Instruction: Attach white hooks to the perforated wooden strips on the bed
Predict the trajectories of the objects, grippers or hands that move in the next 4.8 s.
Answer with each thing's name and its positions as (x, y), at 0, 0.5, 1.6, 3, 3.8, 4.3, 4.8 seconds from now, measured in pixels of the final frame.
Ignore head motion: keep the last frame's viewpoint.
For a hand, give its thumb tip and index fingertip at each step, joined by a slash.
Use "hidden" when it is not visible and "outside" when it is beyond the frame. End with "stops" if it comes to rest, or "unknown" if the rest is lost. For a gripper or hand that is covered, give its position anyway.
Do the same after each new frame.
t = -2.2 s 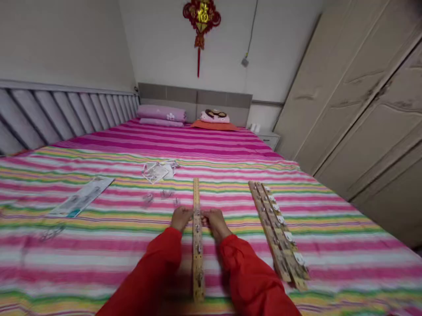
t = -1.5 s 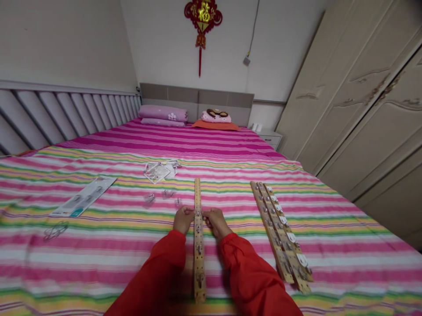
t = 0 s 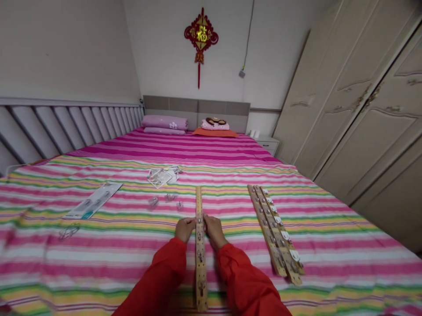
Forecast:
clear adhesive hook: (180, 205) (180, 205) (193, 216) (202, 215) stops
left hand: (199, 219)/(200, 222) (194, 223)/(193, 224) (194, 213)/(190, 213) (202, 215)/(199, 214) (200, 216)/(197, 214) (199, 216)/(202, 211) (201, 215)/(201, 208)

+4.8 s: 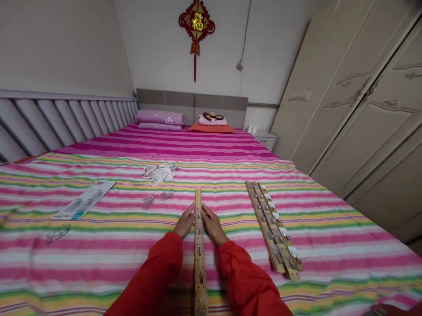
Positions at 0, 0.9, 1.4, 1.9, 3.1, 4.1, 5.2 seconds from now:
perforated wooden strip: (199, 243) (200, 252) stops
clear adhesive hook: (198, 225) (200, 235) (200, 230) (200, 230) hidden (200, 230) (200, 230)
clear adhesive hook: (198, 215) (200, 225) (200, 222) (200, 222) hidden hidden (199, 223)
clear adhesive hook: (148, 199) (148, 199) (148, 199) (148, 203) (180, 223) (200, 205) (198, 209)
left hand: (198, 213)/(198, 206) (194, 224)/(196, 223) (149, 205)/(139, 205) (147, 205)/(144, 209) (159, 214)/(156, 216) (200, 203)/(197, 201) (197, 207)/(196, 206)
right hand: (201, 212)/(198, 205) (202, 223)/(197, 227) (205, 221)/(200, 223) (205, 221)/(201, 225) (184, 220)/(184, 218) (203, 207)/(204, 209) (201, 209)/(204, 210)

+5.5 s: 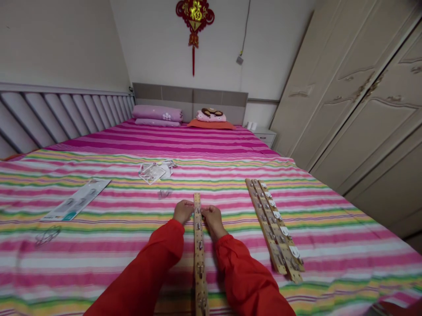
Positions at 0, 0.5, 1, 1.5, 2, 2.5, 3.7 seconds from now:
clear adhesive hook: hidden hidden (179, 220) (179, 222) (181, 212) (193, 217) (198, 194)
left hand: (196, 208)/(194, 205) (198, 210)/(199, 205) (188, 203)/(186, 200) (184, 223)/(182, 219) (180, 211)/(177, 213) (191, 219)/(189, 219) (197, 195)/(196, 196)
right hand: (200, 210)/(202, 209) (199, 210)/(195, 202) (198, 209)/(196, 201) (202, 208)/(202, 200) (207, 207)/(205, 203) (200, 211)/(199, 209) (202, 192)/(202, 191)

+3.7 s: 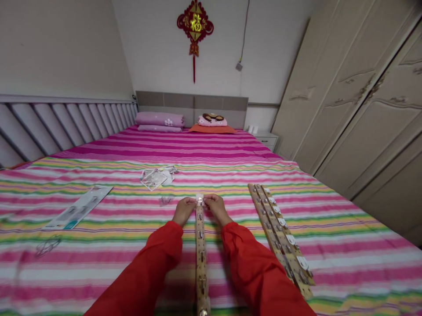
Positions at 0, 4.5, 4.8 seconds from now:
perforated wooden strip: (200, 252) (232, 246) (252, 237)
left hand: (199, 201)/(198, 203) (189, 233)/(190, 228) (190, 233)/(190, 228)
right hand: (204, 199)/(204, 198) outside (276, 307)/(267, 297)

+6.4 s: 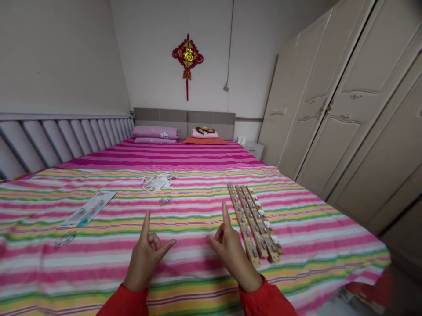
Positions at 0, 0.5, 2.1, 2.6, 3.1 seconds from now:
perforated wooden strip: (240, 219) (240, 219) (188, 204) (159, 207) (163, 216)
left hand: (173, 237)/(146, 213) (179, 242)/(161, 219) (192, 229)/(181, 220) unknown
right hand: (210, 235)/(223, 204) (211, 245)/(216, 221) (189, 236)/(185, 238) (169, 239)/(168, 245) (174, 247)/(172, 254)

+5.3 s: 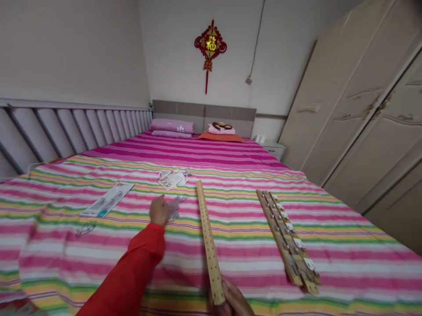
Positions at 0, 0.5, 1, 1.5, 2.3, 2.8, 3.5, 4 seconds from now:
perforated wooden strip: (207, 232) (204, 228) (206, 229) (205, 230) (198, 234) stops
perforated wooden strip: (274, 231) (274, 231) (274, 231) (271, 229) (203, 204) (192, 203) (193, 213) (194, 219)
left hand: (166, 200)/(168, 196) (207, 234)/(204, 222) (206, 235)/(203, 222) (206, 236)/(203, 222) (215, 229)/(201, 214) (190, 213)/(193, 209) (185, 198)/(186, 197) unknown
right hand: (222, 282)/(212, 277) (230, 282)/(220, 285) (302, 277)/(294, 273) (283, 263)/(280, 262) (209, 239)/(205, 230) (197, 230)/(194, 225) (200, 243)/(196, 235) (209, 255)/(200, 247)

